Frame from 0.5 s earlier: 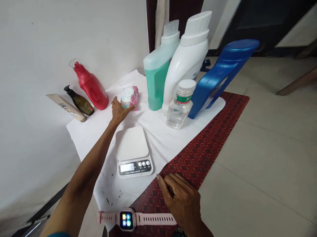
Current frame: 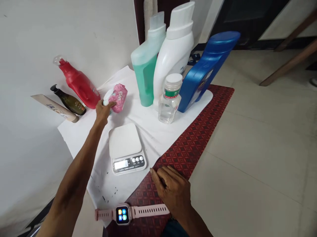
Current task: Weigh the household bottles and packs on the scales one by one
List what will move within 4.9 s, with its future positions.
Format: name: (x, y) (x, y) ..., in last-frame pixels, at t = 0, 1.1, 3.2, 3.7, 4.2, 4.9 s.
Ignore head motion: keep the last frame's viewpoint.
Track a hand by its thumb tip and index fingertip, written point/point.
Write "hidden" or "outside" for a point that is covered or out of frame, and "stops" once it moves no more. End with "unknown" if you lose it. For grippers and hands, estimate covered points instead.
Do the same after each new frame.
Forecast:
pink wet wipes pack: (115, 98) (182, 128) stops
beige conditioner tube: (57, 109) (57, 109) (56, 115) (91, 128) (103, 130) (104, 126)
left hand: (115, 101)/(109, 101) (118, 156)/(102, 127) (70, 110)/(58, 114) (121, 148)/(109, 128) (121, 155)/(100, 120) (118, 145)/(108, 129)
right hand: (154, 167)/(160, 186) (153, 168)/(159, 186) (150, 169)/(159, 182) (149, 170)/(161, 189) (122, 230)/(122, 210) (118, 223)/(120, 209)

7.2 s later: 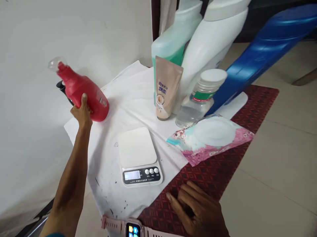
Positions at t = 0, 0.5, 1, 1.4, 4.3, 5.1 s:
red detergent bottle: (85, 94) (59, 137) (109, 126) (111, 126) (143, 75) (143, 75)
dark olive pump bottle: (64, 91) (64, 91) (64, 91) (64, 91) (76, 102) (125, 132)
left hand: (80, 91)/(84, 105) (43, 158)/(53, 176) (103, 171)/(92, 176) (87, 187)/(94, 168) (88, 105)/(81, 104) (141, 149)/(128, 135)
right hand: (171, 189)/(182, 211) (170, 190)/(186, 218) (170, 192)/(188, 221) (169, 191)/(187, 219) (130, 220)/(131, 221) outside/(137, 220)

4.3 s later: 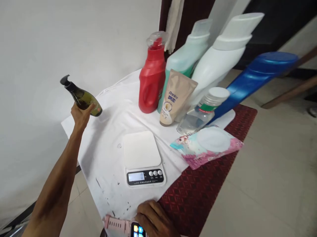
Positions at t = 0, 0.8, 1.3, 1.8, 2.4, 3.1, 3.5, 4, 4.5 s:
pink wet wipes pack: (208, 145) (208, 145) (208, 145) (208, 145) (208, 145) (212, 144) (217, 153) (142, 163) (139, 161)
dark olive pump bottle: (84, 99) (139, 130) (140, 123) (157, 104) (153, 107) stops
left hand: (95, 104)/(87, 102) (152, 151)/(139, 137) (149, 153)/(136, 136) (163, 125)/(151, 115) (155, 127)/(139, 113) (208, 164)/(202, 133) (215, 172)/(188, 138) (142, 177)/(128, 152) (136, 178)/(120, 144)
right hand: (136, 223)/(135, 224) outside/(144, 222) outside/(135, 226) outside/(134, 228) outside/(134, 228) outside/(132, 221) outside/(132, 224) (133, 236)/(132, 222) outside/(147, 220)

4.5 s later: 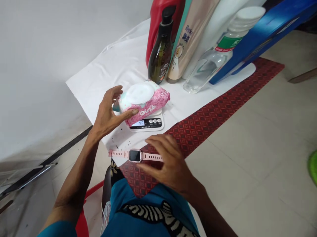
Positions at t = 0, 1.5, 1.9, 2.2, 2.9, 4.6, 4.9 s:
pink wet wipes pack: (142, 101) (85, 66) (78, 68) stops
dark olive pump bottle: (161, 51) (161, 51) (161, 51) (161, 51) (144, 77) (84, 56) (83, 50)
left hand: (138, 112)/(124, 88) (95, 63)/(79, 60) (155, 69)/(141, 53) (169, 60)/(157, 49) (159, 89)/(144, 77) (97, 65)/(84, 63) (99, 56)/(81, 56)
right hand: (138, 160)/(145, 142) (183, 117)/(192, 133) (185, 117)/(193, 133) stops

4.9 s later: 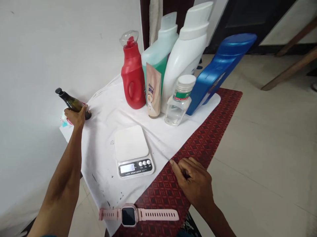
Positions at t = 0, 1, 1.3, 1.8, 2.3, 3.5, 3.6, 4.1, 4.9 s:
beige conditioner tube: (154, 91) (154, 91) (154, 91) (154, 91) (154, 91) (154, 91) (154, 91) (154, 91) (140, 92)
red detergent bottle: (133, 76) (117, 89) (80, 105) (111, 126) (111, 123) (85, 101) (86, 96) (86, 91) (86, 91)
left hand: (88, 106)/(72, 109) (112, 91)/(107, 103) (81, 116)/(72, 132) (108, 142)/(96, 155) (59, 151)/(71, 147) (87, 103)/(84, 111) (92, 98)/(85, 106) (112, 94)/(90, 92) (154, 107)/(138, 97)

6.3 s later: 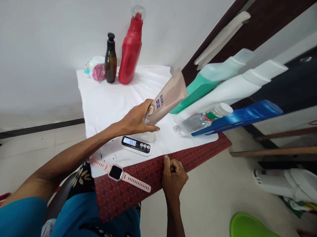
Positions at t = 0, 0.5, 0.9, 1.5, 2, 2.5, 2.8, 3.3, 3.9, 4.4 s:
beige conditioner tube: (165, 100) (105, 68) (100, 56) stops
translucent jug of green liquid: (206, 82) (206, 82) (206, 82) (206, 82) (195, 83) (167, 73) (160, 94) (165, 93) (177, 93) (142, 69)
left hand: (160, 132)/(157, 108) (115, 87)/(103, 76) (117, 74)/(98, 67) (191, 91)/(180, 77) (216, 75)/(195, 83) (184, 65)/(155, 78) (161, 91)/(137, 100) (158, 100)/(142, 92) (163, 92)/(149, 96) (137, 61)/(124, 80)

